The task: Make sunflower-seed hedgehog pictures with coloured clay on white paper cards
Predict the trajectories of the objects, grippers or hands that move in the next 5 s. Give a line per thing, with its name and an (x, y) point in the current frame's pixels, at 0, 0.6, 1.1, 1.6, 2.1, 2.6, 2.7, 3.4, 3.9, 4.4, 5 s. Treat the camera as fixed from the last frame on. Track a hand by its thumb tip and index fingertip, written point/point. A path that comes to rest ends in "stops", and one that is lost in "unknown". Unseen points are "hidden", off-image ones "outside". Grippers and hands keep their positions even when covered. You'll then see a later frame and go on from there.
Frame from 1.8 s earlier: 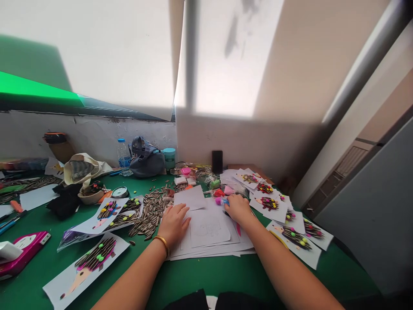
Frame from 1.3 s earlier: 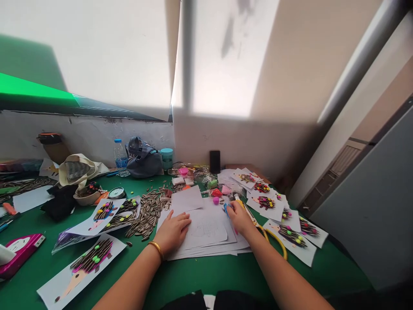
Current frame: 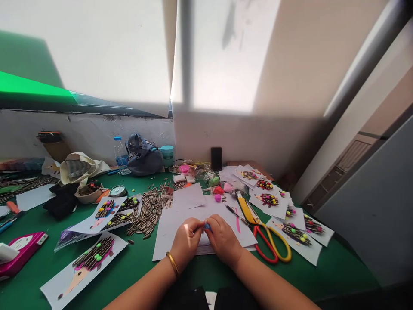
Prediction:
blue clay in plastic wrap: (206, 226) (209, 222) (205, 227) (209, 222) (210, 222) (208, 222) (208, 222) (228, 213) (237, 207) hidden hidden
left hand: (203, 226)/(207, 228) (199, 218)/(199, 219) (198, 221)/(198, 227) (194, 216)/(196, 219) (202, 223)/(199, 227) (200, 223)/(196, 225) (201, 225)/(198, 225) (191, 217)/(191, 215) (193, 227)/(197, 220) (188, 216)/(191, 213) (181, 212)/(185, 213)
right hand: (207, 229)/(203, 224) (210, 227)/(207, 218) (205, 231)/(204, 226) (213, 225)/(211, 217) (208, 228)/(208, 215) (208, 228)/(206, 217) (207, 231)/(206, 217) (223, 214)/(224, 207) (238, 210)/(236, 202) (231, 208)/(222, 198) (225, 202)/(221, 196)

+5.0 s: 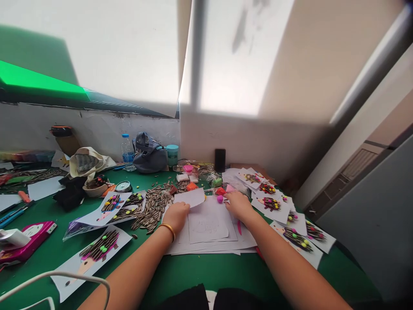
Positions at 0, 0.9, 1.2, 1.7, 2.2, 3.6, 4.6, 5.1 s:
magenta clay lump: (220, 199) (227, 201) (212, 218) (208, 226) (211, 226) (209, 231) (211, 228) (217, 223)
left hand: (184, 210)/(188, 212) (189, 218)/(198, 213) (207, 224)/(206, 215) (206, 224)/(208, 224) (206, 226)/(207, 222) (208, 231)/(206, 234) (205, 229)/(203, 228) (200, 221)/(202, 217)
right hand: (228, 203)/(223, 197) (230, 206)/(226, 198) (212, 221)/(210, 217) (209, 230)/(204, 223) (211, 228)/(207, 225) (211, 231)/(206, 234) (212, 229)/(208, 226) (214, 226)/(212, 222)

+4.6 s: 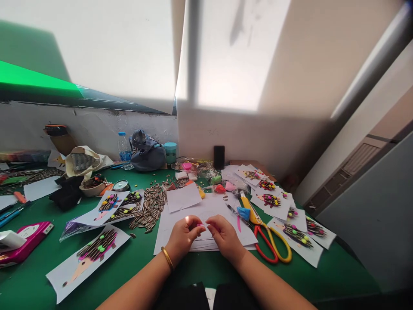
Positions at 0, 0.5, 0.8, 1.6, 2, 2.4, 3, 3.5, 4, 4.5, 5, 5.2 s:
magenta clay lump: (210, 226) (215, 221) (223, 203) (217, 197) stops
small magenta clay piece: (200, 226) (197, 222) (192, 215) (196, 216) (199, 218) (199, 221) stops
left hand: (204, 227)/(202, 226) (199, 219)/(201, 215) (195, 214)/(193, 212) (200, 217)/(197, 213) (201, 222)/(201, 214) (202, 221)/(201, 224) (203, 223)/(206, 218) (204, 225)/(203, 224) stops
right hand: (210, 227)/(206, 224) (213, 224)/(210, 220) (222, 208)/(221, 198) (218, 218)/(211, 208) (215, 223)/(207, 216) (211, 229)/(204, 219) stops

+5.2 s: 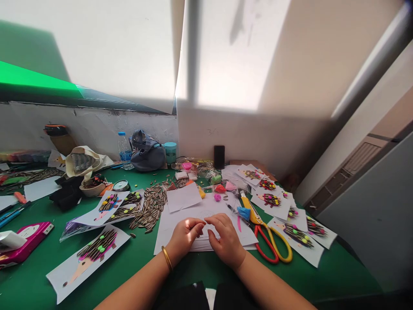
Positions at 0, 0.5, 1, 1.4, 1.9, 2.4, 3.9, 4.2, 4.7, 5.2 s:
right hand: (212, 231)/(205, 221) (212, 231)/(205, 221) (212, 231)/(205, 221) (213, 231)/(205, 221) (213, 229)/(206, 220) (205, 233)/(205, 229) (209, 227)/(208, 229) (206, 230)/(207, 230) (208, 228)/(208, 228) (208, 229)/(207, 224)

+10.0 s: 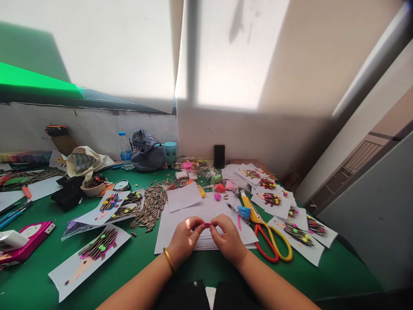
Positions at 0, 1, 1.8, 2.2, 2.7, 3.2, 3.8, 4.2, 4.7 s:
small magenta clay piece: (207, 225) (205, 227) (206, 226) (206, 227) (208, 224) (208, 223) (212, 218) (207, 226) (204, 228)
left hand: (205, 226)/(205, 225) (208, 230)/(208, 223) (205, 225)/(205, 228) (204, 227)/(204, 227) (205, 226)/(206, 226) (205, 225)/(205, 225) (193, 232)/(198, 224) (199, 237)/(202, 233) (195, 231)/(203, 229)
right hand: (211, 226)/(210, 229) (208, 228)/(206, 229) (209, 228)/(207, 231) (208, 228)/(207, 228) (208, 227)/(206, 227) (210, 225)/(207, 223) (216, 216)/(213, 216) (210, 221)/(208, 222) (206, 221)/(203, 224)

